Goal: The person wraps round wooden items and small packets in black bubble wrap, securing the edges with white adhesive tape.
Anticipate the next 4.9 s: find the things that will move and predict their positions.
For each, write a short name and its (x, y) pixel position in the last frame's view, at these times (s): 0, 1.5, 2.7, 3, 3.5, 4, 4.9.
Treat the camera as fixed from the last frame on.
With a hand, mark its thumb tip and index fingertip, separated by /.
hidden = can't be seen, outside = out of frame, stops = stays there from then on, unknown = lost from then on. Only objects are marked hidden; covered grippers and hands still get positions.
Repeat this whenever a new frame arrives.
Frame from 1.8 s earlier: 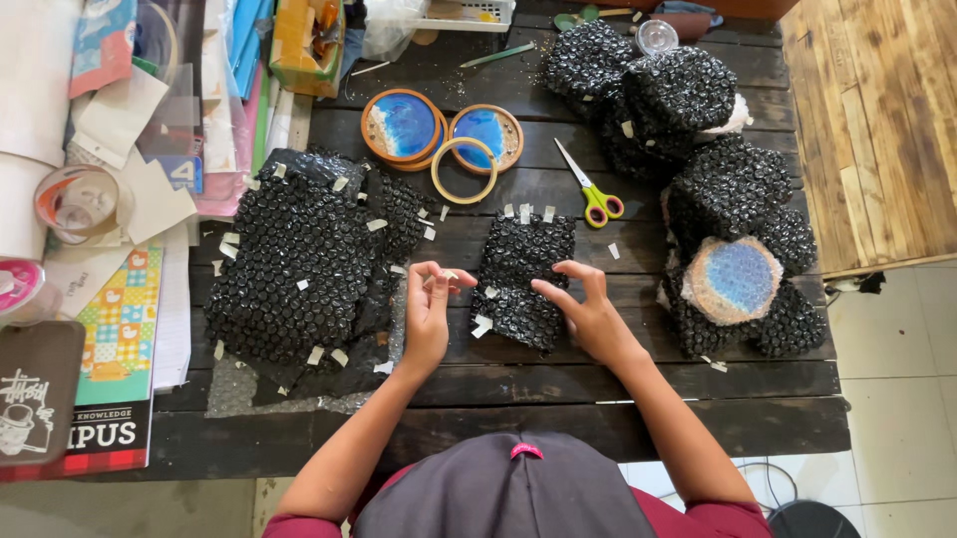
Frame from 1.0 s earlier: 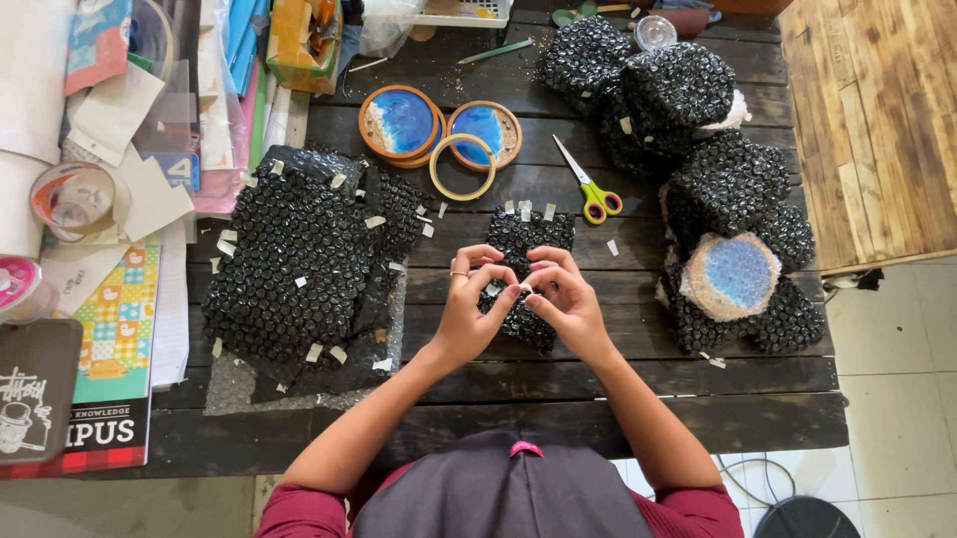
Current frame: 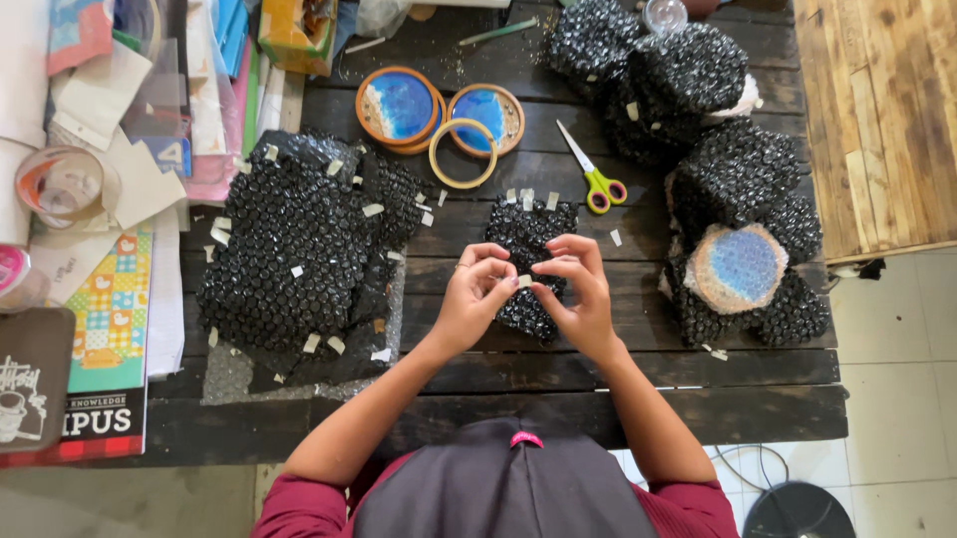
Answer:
round item wrapped in black bubble wrap: (528, 262) (536, 254) (486, 241) (486, 243) (487, 243) (487, 233) (479, 229)
small piece of white tape: (523, 281) hidden (525, 300) (525, 294) (528, 295) (534, 296) (505, 314)
left hand: (515, 278)/(514, 281) (514, 255)/(498, 211) (468, 301)/(472, 302) (472, 321)/(478, 306) (492, 310)/(489, 311) (493, 285)/(494, 282) (474, 266)/(471, 268)
right hand: (530, 283)/(535, 263) (610, 261)/(611, 261) (532, 305)/(531, 305) (532, 298)/(530, 299) (536, 299)/(532, 298) (541, 302)/(542, 302) (511, 317)/(513, 316)

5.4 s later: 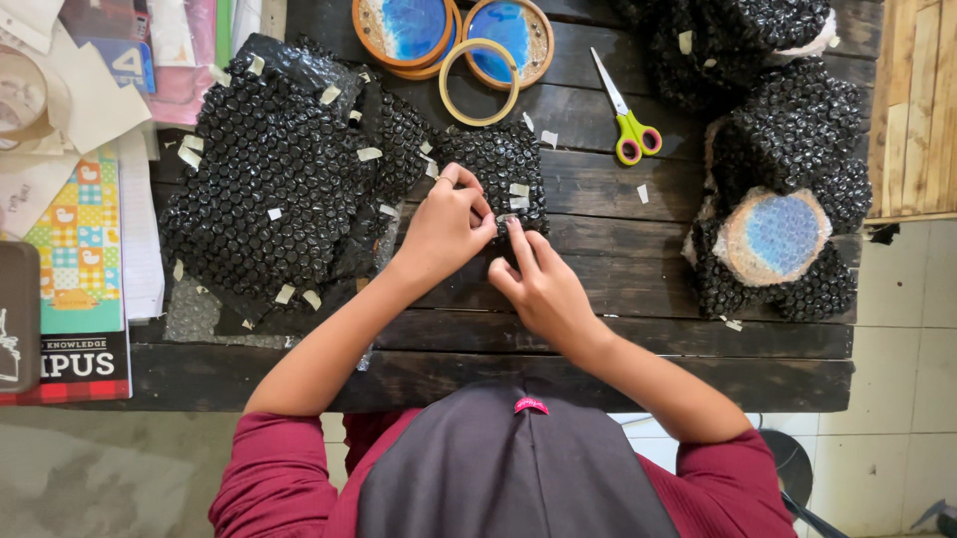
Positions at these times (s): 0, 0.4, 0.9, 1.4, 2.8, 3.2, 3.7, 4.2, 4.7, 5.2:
round item wrapped in black bubble wrap: (495, 179) (492, 176) (492, 179) (494, 179) (504, 188) (517, 205) (517, 218) (516, 222) stops
small piece of white tape: (515, 254) (513, 237) (513, 240) hidden (583, 212) (581, 256) (569, 260) (575, 269) (592, 209) (610, 192)
left hand: (487, 220)/(484, 219) (475, 234)/(487, 224) (491, 286)/(500, 238) (497, 276)/(503, 233) (483, 192)/(439, 148) (485, 220)/(474, 178) (513, 226)/(499, 192) (515, 219)/(508, 203) (521, 215)/(515, 203) (519, 217)/(525, 214)
right hand: (506, 268)/(504, 263) (528, 246)/(514, 230) (527, 244)/(515, 236) (510, 262)/(499, 243) (591, 219)/(588, 220) (582, 265)/(586, 263) (576, 268)/(579, 264) (576, 284)/(577, 276) (589, 219)/(597, 217) (610, 208)/(610, 202)

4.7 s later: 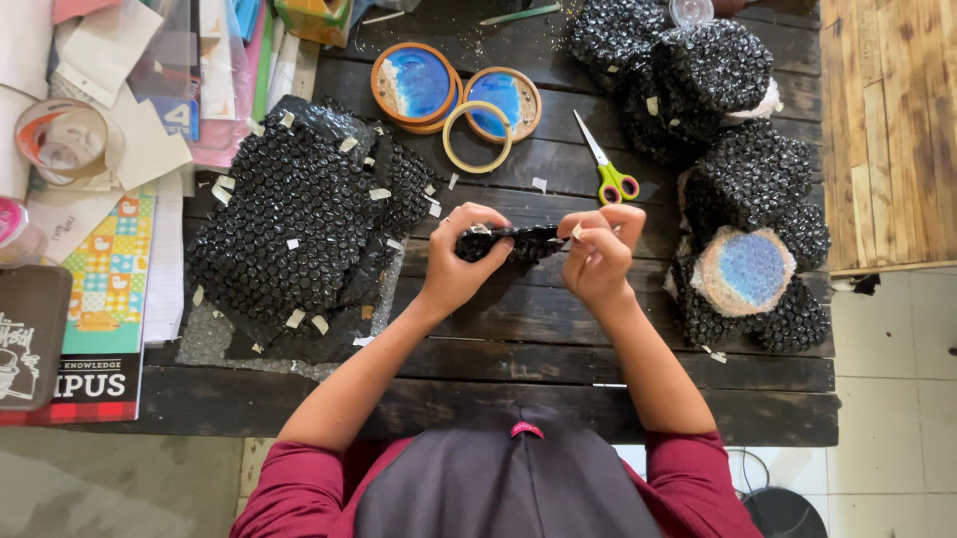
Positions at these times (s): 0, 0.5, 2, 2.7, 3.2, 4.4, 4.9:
round item wrapped in black bubble wrap: (511, 244) (509, 246) (507, 255) (507, 261) (503, 260) (499, 281) (494, 269)
small piece of white tape: (576, 232) (589, 213) (579, 244) (569, 278) (566, 279) (568, 289) (532, 306)
left hand: (514, 237)/(509, 226) (513, 238)/(518, 234) (509, 231)/(495, 205) (507, 280)/(472, 238) (497, 265)/(452, 255) (507, 267)/(499, 249) (490, 248)/(479, 239)
right hand: (573, 240)/(581, 238) (590, 227)/(590, 223) (585, 253)/(586, 254) (571, 280)/(579, 282) (568, 284)/(574, 285) (570, 295)/(576, 294) (532, 311)/(538, 309)

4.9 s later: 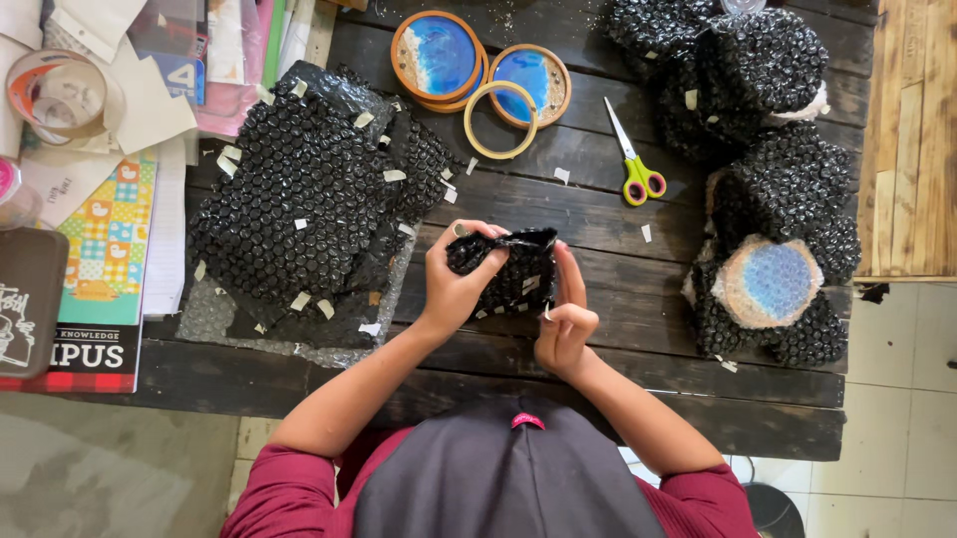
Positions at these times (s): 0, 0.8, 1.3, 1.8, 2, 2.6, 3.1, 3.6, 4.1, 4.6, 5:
round item wrapped in black bubble wrap: (510, 271) (513, 283) (508, 284) (498, 279) (495, 272) (503, 277) (511, 303) (524, 310) stops
small piece of white tape: (547, 312) (587, 290) (574, 310) (546, 307) (523, 304) (550, 309) (557, 272) (564, 237) (576, 232) (548, 233) (545, 249)
left hand: (506, 247)/(496, 237) (520, 273)/(521, 256) (510, 265)/(506, 237) (505, 263)/(501, 233) (493, 250)/(490, 222) (506, 271)/(491, 217) (522, 300)/(502, 238) (535, 307)/(503, 258) (524, 288)/(515, 263) (525, 287)/(515, 266) (519, 286)/(506, 274)
right hand: (547, 318)/(553, 316) (589, 301)/(590, 298) (577, 318)/(583, 316) (548, 312)/(552, 310) (523, 312)/(524, 312) (553, 317)/(554, 314) (567, 285)/(565, 286) (569, 242)/(570, 242) (580, 237)/(582, 236) (553, 236)/(555, 232) (549, 254)/(550, 249)

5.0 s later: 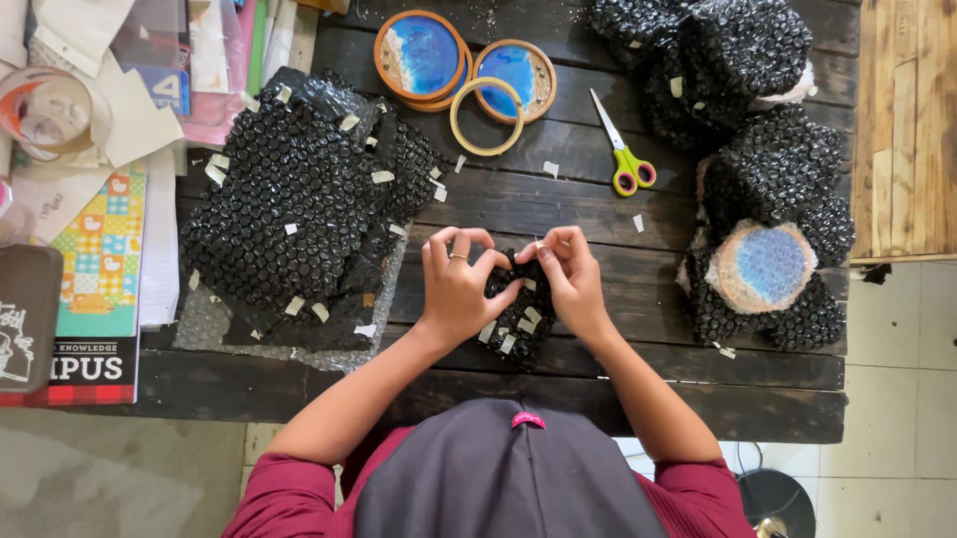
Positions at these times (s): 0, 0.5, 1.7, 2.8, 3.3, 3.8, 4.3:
small piece of white tape: (538, 244) (547, 244) (542, 250) (534, 274) (549, 271) (548, 264) (546, 261)
left hand: (514, 282)/(500, 271) (513, 277)/(507, 268) (498, 270)/(504, 241) (503, 267)/(505, 260) (519, 273)/(516, 266) (514, 276)/(505, 272) (519, 276)/(509, 271)
right hand: (542, 248)/(543, 244) (550, 249)/(551, 247) (544, 257)/(547, 258) (535, 277)/(536, 279) (553, 276)/(554, 278) stops

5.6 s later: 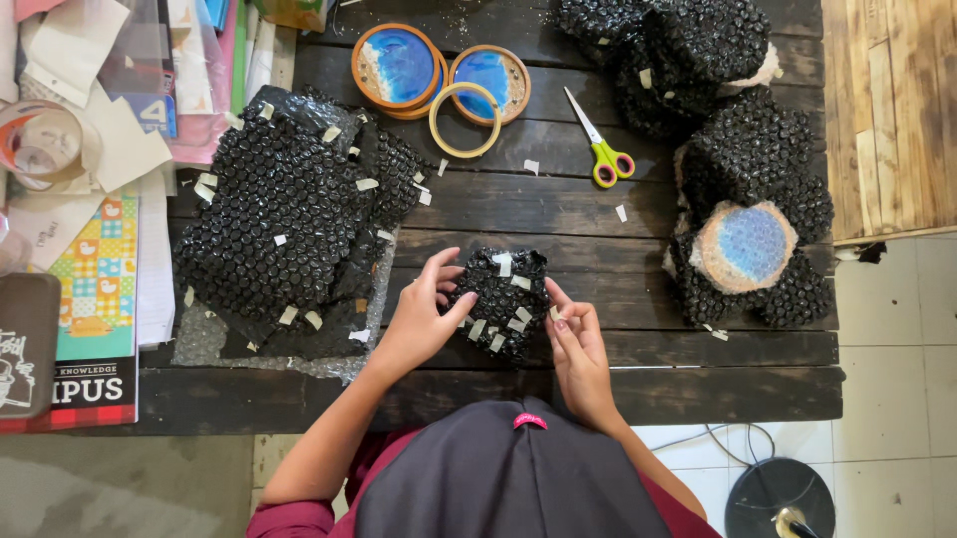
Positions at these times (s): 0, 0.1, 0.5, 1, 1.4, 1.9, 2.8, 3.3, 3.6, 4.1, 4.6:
round item wrapped in black bubble wrap: (501, 300) (500, 301) (511, 313) (738, 301) (807, 285) (798, 265) (658, 267) stops
black bubble wrap sheet with tape tabs: (272, 214) (272, 214) (272, 214) (272, 214) (272, 214) (272, 214) (272, 214) (268, 226) (256, 236) (174, 222) (174, 255)
small piece of white tape: (555, 312) (558, 311) (573, 308) (730, 331) (776, 386) (765, 371) (526, 264) (488, 249) (405, 198) (341, 144) hidden
left hand: (474, 299)/(455, 250) (472, 298)/(458, 253) (489, 309)/(477, 271) (667, 293)/(689, 272) (788, 292)/(758, 305) (741, 314)/(775, 285) (396, 255)/(405, 239) (306, 162)/(315, 126) (305, 174)/(303, 152) (127, 182)/(88, 217) (185, 185)/(128, 189)
right hand: (560, 321)/(566, 323) (564, 318)/(570, 320) (576, 316)/(582, 318) (734, 342)/(732, 344) (772, 396)/(774, 399) (761, 379)/(766, 384) (536, 269)/(536, 267) (499, 251)/(498, 252) (394, 162)/(386, 160) (346, 142)/(348, 143) (359, 134)/(358, 131)

